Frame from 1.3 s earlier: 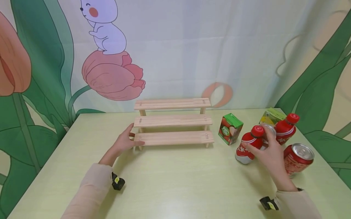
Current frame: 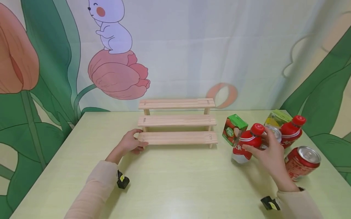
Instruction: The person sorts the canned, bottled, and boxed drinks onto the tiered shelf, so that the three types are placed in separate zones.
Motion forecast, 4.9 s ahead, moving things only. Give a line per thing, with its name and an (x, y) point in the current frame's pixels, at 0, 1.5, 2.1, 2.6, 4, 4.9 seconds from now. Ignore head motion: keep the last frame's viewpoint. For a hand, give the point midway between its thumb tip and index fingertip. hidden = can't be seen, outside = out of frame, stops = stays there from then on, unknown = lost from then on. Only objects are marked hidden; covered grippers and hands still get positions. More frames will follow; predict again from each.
red and white bottle: (247, 144) (218, 113) (204, 101) (194, 91) (167, 85) (164, 85)
right hand: (246, 131) (219, 101) (205, 90) (195, 81) (168, 77) (164, 81)

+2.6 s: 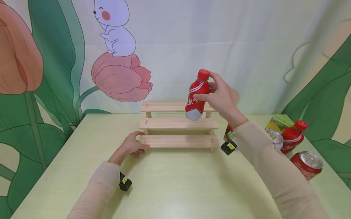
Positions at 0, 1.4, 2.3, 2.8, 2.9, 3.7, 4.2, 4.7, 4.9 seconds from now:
red and white bottle: (197, 96) (170, 89) (167, 89) stops
right hand: (198, 84) (171, 81) (166, 84) (170, 86) (171, 87) (181, 92) (188, 97) (197, 102) (201, 104)

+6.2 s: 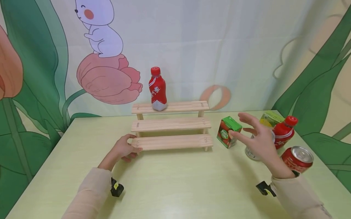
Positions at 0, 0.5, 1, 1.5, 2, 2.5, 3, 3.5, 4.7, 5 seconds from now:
red and white bottle: (282, 133) (282, 133) (282, 133) (282, 133) (282, 133) (280, 133) (283, 132) (289, 129) (296, 116) (290, 115)
right hand: (230, 122) (249, 121) (273, 117) (288, 115) (286, 118) (280, 121) (282, 121) (289, 114) (294, 102) (286, 101)

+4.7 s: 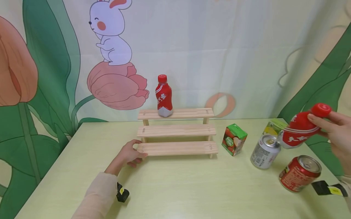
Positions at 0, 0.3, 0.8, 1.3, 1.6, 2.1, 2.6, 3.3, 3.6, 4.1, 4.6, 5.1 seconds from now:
red and white bottle: (301, 127) (294, 126) (274, 126) (254, 125) (245, 122) (233, 116) (222, 110) (206, 101) (201, 97) (191, 96) stops
right hand: (300, 111) (292, 109) (271, 110) (253, 109) (245, 106) (232, 100) (220, 94) (205, 87) (198, 84) (189, 82) stops

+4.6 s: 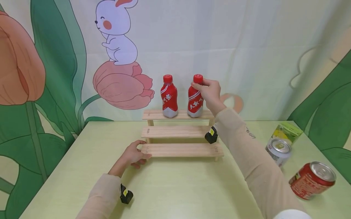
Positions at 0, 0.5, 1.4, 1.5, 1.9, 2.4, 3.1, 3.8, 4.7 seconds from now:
right hand: (193, 83) (194, 84) (200, 92) (201, 93) (206, 101) (214, 111) (226, 123) (236, 134) (239, 136)

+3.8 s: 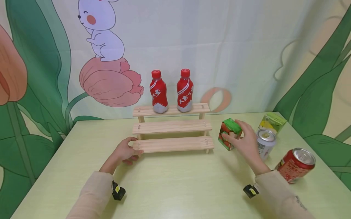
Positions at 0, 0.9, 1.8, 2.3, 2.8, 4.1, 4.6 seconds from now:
green and red juice box: (230, 134) (230, 134) (230, 133) (228, 130) (221, 129) (196, 123) (184, 119)
right hand: (225, 126) (228, 128) (230, 127) (229, 123) (223, 121) (200, 114) (189, 111)

